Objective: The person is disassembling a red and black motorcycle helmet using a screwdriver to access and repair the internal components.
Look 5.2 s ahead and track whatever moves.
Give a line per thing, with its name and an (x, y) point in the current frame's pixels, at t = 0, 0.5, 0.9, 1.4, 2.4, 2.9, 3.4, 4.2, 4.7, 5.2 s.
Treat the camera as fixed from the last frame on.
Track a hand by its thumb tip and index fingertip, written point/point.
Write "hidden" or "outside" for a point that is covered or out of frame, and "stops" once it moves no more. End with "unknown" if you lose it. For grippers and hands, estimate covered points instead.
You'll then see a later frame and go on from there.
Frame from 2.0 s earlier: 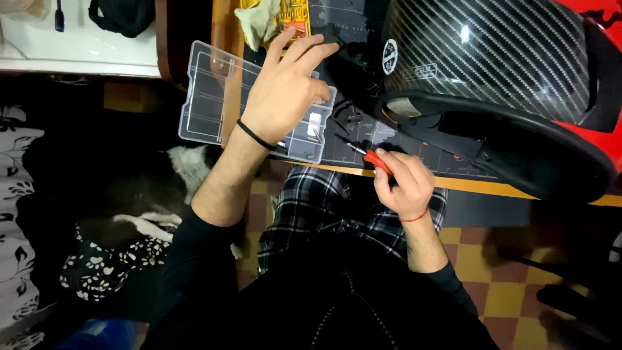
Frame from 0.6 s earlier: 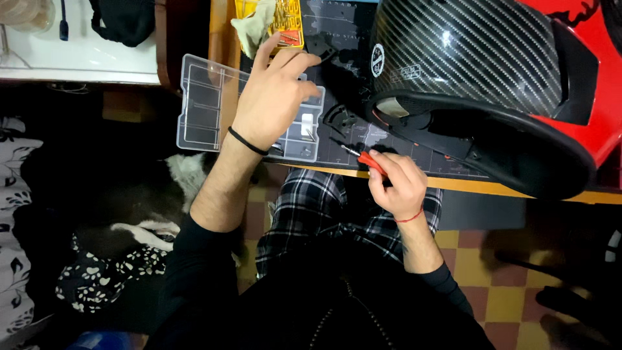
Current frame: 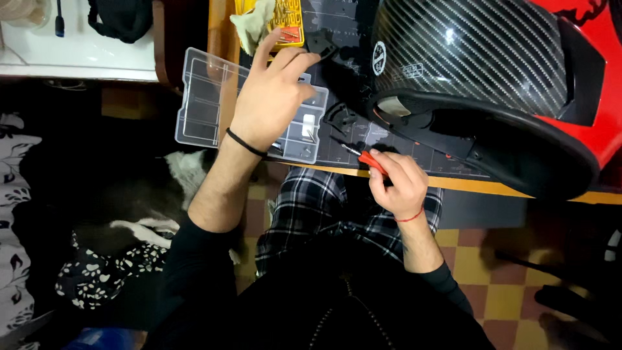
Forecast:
red and black motorcycle helmet: (498, 87) (498, 87) (498, 87) (498, 87) (498, 87) (498, 87) (472, 92) (463, 96) (459, 97) (454, 93)
small red and yellow screwdriver: (370, 160) (370, 160) (373, 163) (418, 183) (572, 205) (593, 184) (585, 162) (574, 174) stops
left hand: (309, 84)/(313, 96) (310, 91)/(312, 103) (322, 105)/(327, 100) (381, 165)/(384, 140) (470, 174)/(473, 176) (459, 169)/(466, 171) (471, 158)/(478, 159) (479, 150)/(486, 151) (484, 152)/(485, 148) (475, 147)/(478, 147)
right hand: (375, 164)/(373, 153) (374, 164)/(373, 153) (375, 168)/(375, 155) (421, 190)/(423, 171) (568, 222)/(583, 194) (538, 175)/(596, 176) (546, 160)/(568, 166) (534, 175)/(573, 158) (546, 175)/(553, 168) (541, 170)/(546, 171)

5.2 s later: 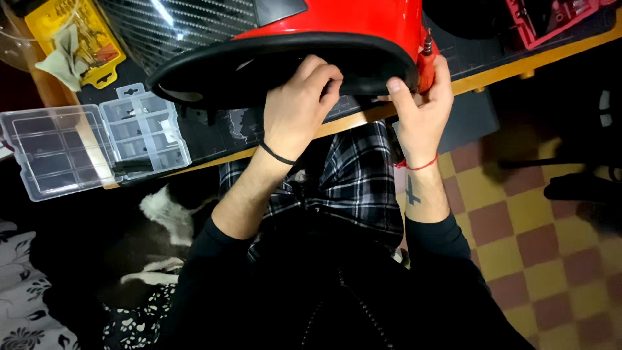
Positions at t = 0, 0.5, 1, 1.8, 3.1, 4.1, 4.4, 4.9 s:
left hand: (335, 81)/(335, 79) (333, 82)/(338, 80) (336, 91)/(339, 84) (337, 93)/(341, 79) (341, 78)/(338, 81) (330, 75)/(341, 81) (333, 76)/(338, 82) (343, 72)/(342, 77)
right hand: (393, 76)/(409, 73) (394, 77)/(412, 79) (393, 77)/(408, 64) (401, 68)/(410, 50) (397, 70)/(407, 59) (398, 71)/(408, 72) (398, 66)/(405, 64) (399, 65)/(407, 63)

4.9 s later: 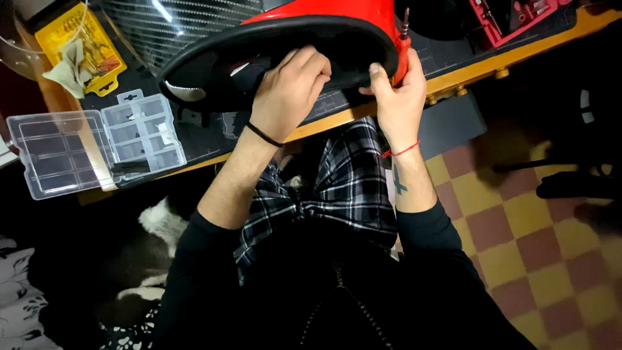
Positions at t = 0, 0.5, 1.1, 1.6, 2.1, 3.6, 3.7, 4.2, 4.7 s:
left hand: (324, 72)/(324, 77) (320, 87)/(327, 76) (326, 93)/(325, 81) (314, 80)/(327, 72) (307, 85)/(324, 74) (316, 82)/(330, 71) (317, 84)/(329, 70) (321, 86)/(328, 82) (323, 97)/(326, 80)

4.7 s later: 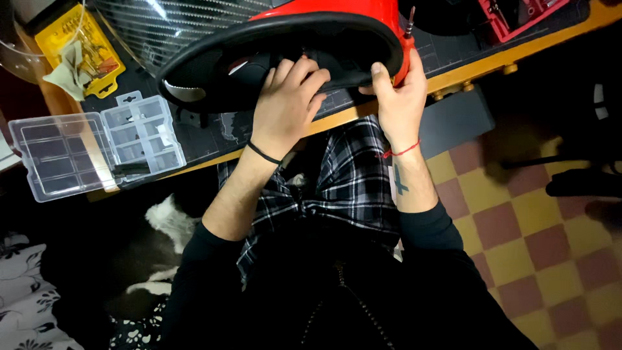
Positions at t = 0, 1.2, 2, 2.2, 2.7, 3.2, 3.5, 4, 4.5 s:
red and black motorcycle helmet: (260, 39) (254, 35) (255, 33) (254, 34) (254, 41) (237, 64) (238, 46) (243, 37) (238, 40)
small red and yellow screwdriver: (408, 48) (403, 51) (405, 50) (406, 50) (410, 55) (399, 79) (399, 72) (396, 71) (392, 76)
left hand: (322, 97)/(325, 79) (321, 78)/(322, 82) (320, 71)/(317, 75) (320, 76)/(319, 76) (304, 79)/(308, 80) (311, 80)/(314, 82) (319, 82)/(318, 87) (325, 80)/(325, 83) (322, 82)/(309, 98)
right hand: (377, 64)/(384, 51) (375, 65)/(382, 65) (376, 64)/(383, 56) (376, 65)/(383, 57) (378, 74)/(388, 56) (373, 87)/(383, 76) (368, 87)/(377, 72) (369, 84)/(378, 70) (367, 89)/(378, 71)

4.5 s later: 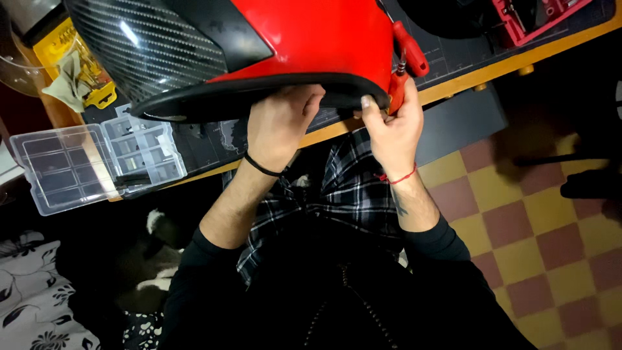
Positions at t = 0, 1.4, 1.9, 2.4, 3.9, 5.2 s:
red and black motorcycle helmet: (235, 51) (244, 48) (248, 49) (247, 51) (299, 39) (289, 42)
small red and yellow screwdriver: (398, 85) (404, 73) (406, 71) (403, 74) (369, 76) (347, 53)
left hand: (323, 93)/(310, 108) (318, 100)/(321, 87) (318, 101)/(323, 92) (321, 99)/(324, 88) (305, 95)/(316, 84) (306, 91)/(313, 91)
right hand: (371, 97)/(383, 79) (373, 87)/(384, 72) (374, 86)/(385, 69) (373, 83)/(384, 82) (373, 79)/(397, 38) (352, 52)/(370, 21)

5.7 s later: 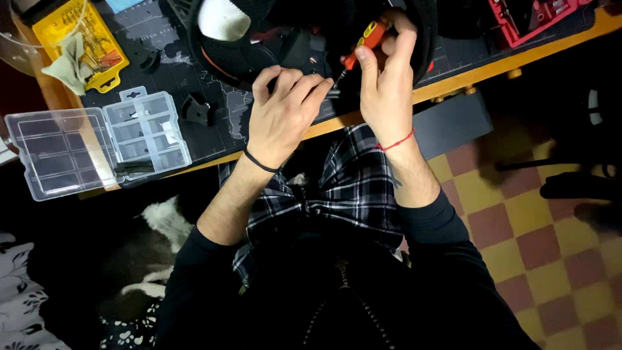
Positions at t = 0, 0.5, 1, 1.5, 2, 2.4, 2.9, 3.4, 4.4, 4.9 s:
small red and yellow screwdriver: (363, 46) (355, 48) (349, 49) (348, 55) (349, 56) (354, 63) (353, 65) (352, 65) (354, 65) (367, 66)
right hand: (365, 45)/(384, 15) (363, 46)/(369, 30) (359, 34)/(365, 26) (361, 41)/(370, 44) (343, 47)/(366, 37) (340, 62)/(374, 62) (352, 53)/(370, 63) (358, 62)/(367, 53) (342, 58)/(371, 66) (351, 63)/(396, 75)

